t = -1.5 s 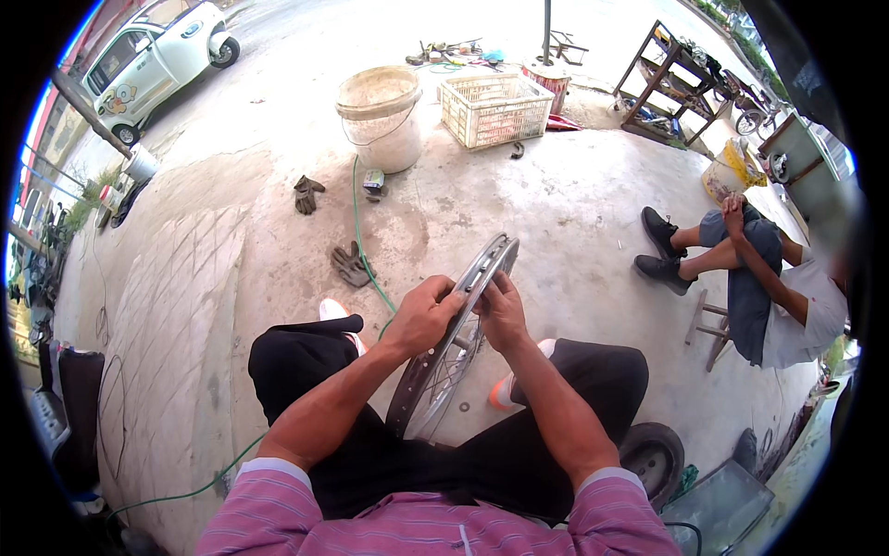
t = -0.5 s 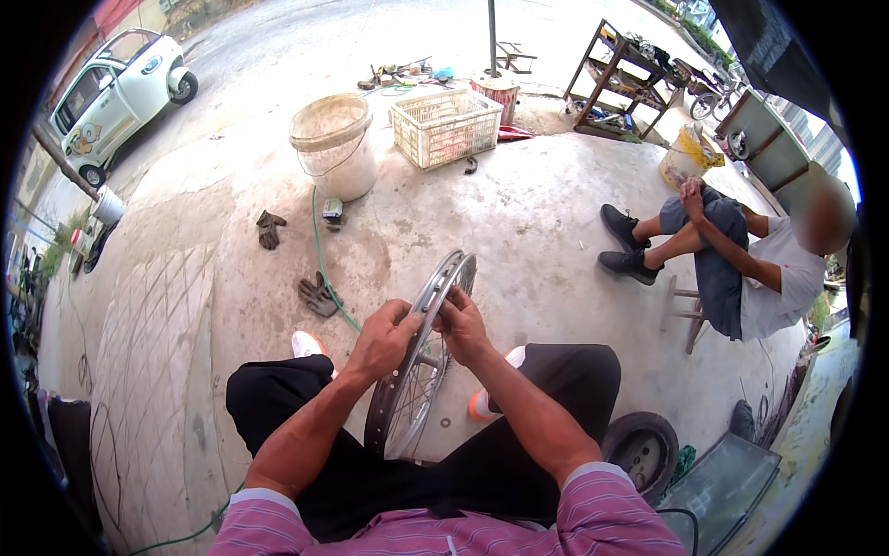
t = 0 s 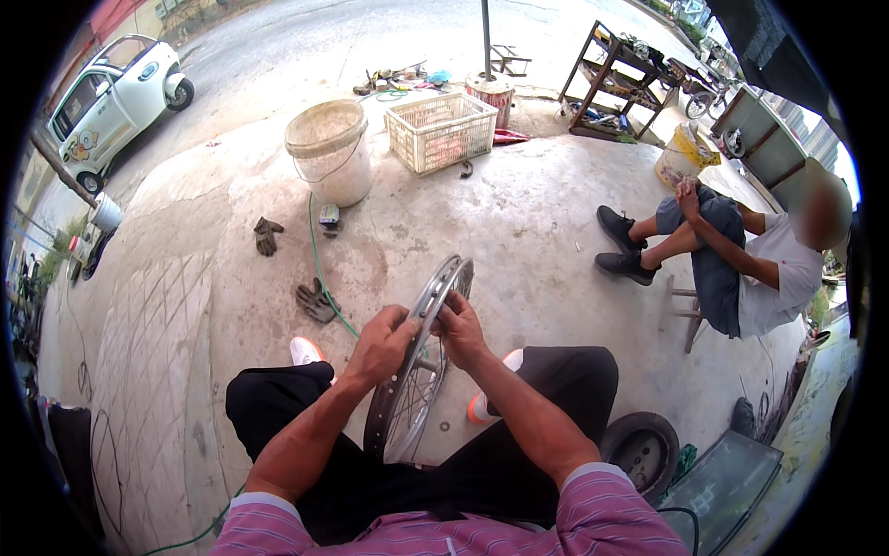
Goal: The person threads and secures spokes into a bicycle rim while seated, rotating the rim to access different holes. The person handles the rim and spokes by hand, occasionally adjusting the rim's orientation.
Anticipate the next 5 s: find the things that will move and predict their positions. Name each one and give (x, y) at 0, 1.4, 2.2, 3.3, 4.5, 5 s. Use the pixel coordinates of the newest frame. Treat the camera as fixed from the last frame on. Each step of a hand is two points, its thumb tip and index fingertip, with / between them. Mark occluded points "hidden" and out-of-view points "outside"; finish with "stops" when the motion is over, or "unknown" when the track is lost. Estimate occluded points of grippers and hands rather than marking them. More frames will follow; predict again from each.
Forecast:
silver spoked bicycle wheel rim: (417, 366) (419, 363) (432, 365) (437, 377) (430, 371) (429, 369)
left hand: (412, 322)/(412, 324) (414, 323)/(414, 327) (420, 340)/(412, 318) (436, 345)/(434, 334) (428, 335)/(426, 327) (425, 334)/(424, 327)
right hand: (437, 299)/(431, 293) (435, 300)/(428, 297) (436, 327)/(424, 321) (437, 344)/(427, 332) (417, 358)/(410, 334) (419, 357)/(412, 342)

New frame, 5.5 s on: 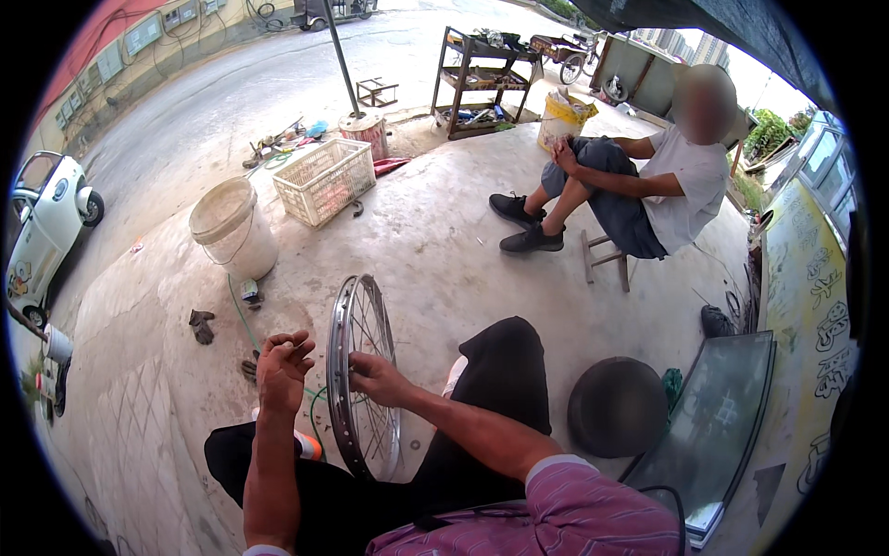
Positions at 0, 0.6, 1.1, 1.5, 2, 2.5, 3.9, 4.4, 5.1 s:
left hand: (290, 345)/(289, 336) (340, 380)/(341, 365) (341, 372)/(334, 362) (342, 363)/(334, 355) (352, 364)/(347, 353) (352, 363)/(352, 352) (360, 365)/(351, 360) stops
right hand: (344, 378)/(336, 372) (351, 367)/(345, 363) (343, 370)/(338, 359) (342, 368)/(338, 358) (353, 363)/(350, 353) (357, 363)/(353, 354) (358, 371)/(354, 356) (359, 375)/(355, 357) (365, 365)/(364, 353)

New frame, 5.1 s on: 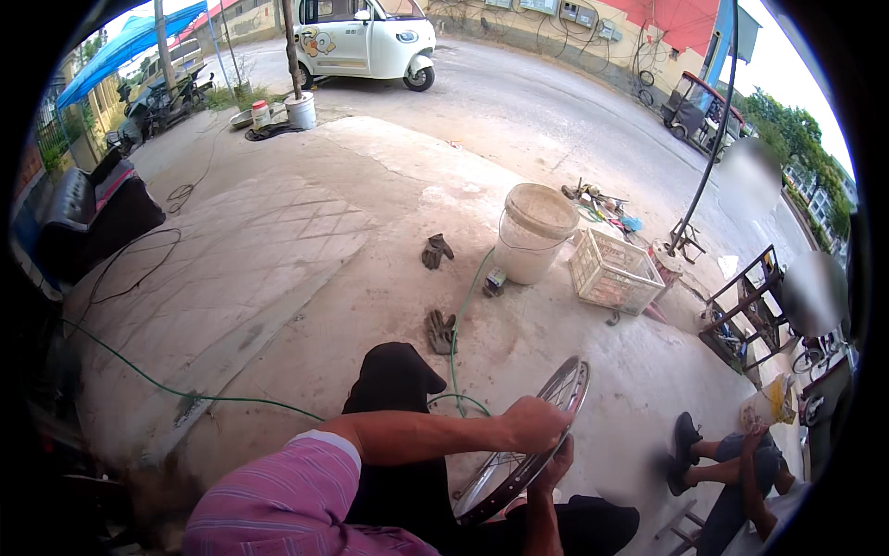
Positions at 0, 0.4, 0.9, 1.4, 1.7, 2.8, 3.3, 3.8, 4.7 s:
right hand: (544, 437)/(551, 429) (525, 429)/(537, 418) (524, 424)/(535, 413) (521, 423)/(532, 413) (519, 424)/(531, 414) (525, 423)/(536, 414) (524, 423)/(535, 414) (525, 425)/(535, 415) (533, 425)/(543, 416)

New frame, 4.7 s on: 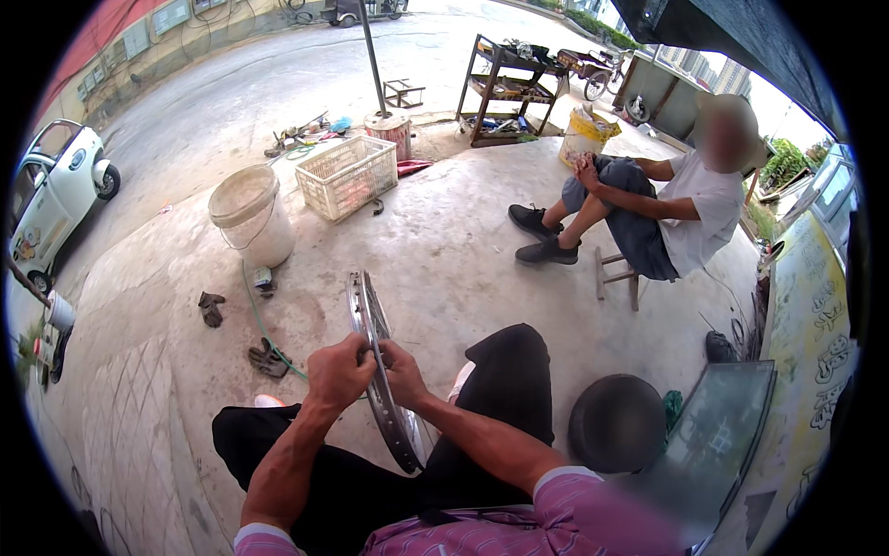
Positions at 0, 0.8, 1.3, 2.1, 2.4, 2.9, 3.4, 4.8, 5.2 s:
silver spoked bicycle wheel rim: (383, 374) (384, 372) (382, 374) (380, 374) (381, 375) (380, 375) (380, 376) (386, 392) (390, 390)
left hand: (370, 356)/(365, 345) (370, 353)/(365, 347) (368, 356)/(363, 347) (370, 355)/(363, 349) (370, 357)/(362, 349) (370, 358)/(364, 349) (367, 356)/(362, 348) (385, 398)/(384, 390) (383, 404)/(386, 394)
right hand: (364, 361)/(365, 346) (366, 364)/(366, 349) (364, 361)/(364, 347) (366, 364)/(366, 351) (366, 366)/(365, 352) (366, 363)/(365, 350) (365, 364)/(364, 351) (409, 432)/(398, 399) (390, 405)/(377, 392)

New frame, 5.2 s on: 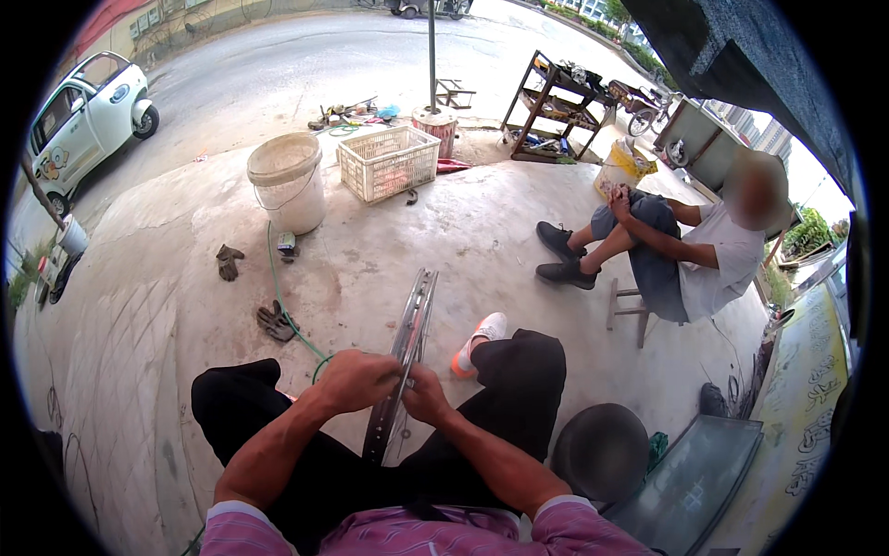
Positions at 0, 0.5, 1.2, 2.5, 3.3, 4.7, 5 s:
left hand: (392, 379)/(397, 370) (396, 380)/(398, 369) (394, 377)/(399, 368) (317, 341)/(317, 343) (331, 354)/(330, 360) (372, 333)/(385, 346) (371, 333)/(384, 347)
right hand: (396, 384)/(386, 368) (395, 380)/(389, 367) (392, 379)/(388, 362) (401, 375)/(392, 365) (392, 375)/(377, 362) (368, 375)/(365, 370) (370, 372)/(368, 370)

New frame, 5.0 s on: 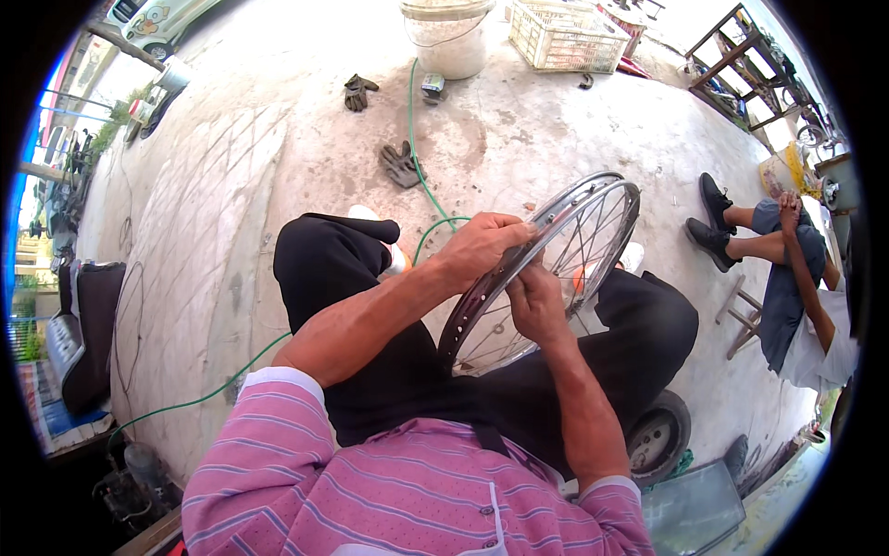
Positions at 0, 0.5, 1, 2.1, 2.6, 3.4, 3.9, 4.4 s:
silver spoked bicycle wheel rim: (539, 274) (536, 274) (531, 278) (520, 264) stops
left hand: (531, 227)/(539, 249) (532, 232)/(538, 254) (527, 256)/(517, 265) (522, 227)/(502, 236) (521, 234)/(500, 243) (525, 233)/(503, 244) stops
right hand: (508, 271)/(506, 266) (510, 278)/(508, 273) (486, 299)/(488, 281) (557, 206)/(552, 201) stops

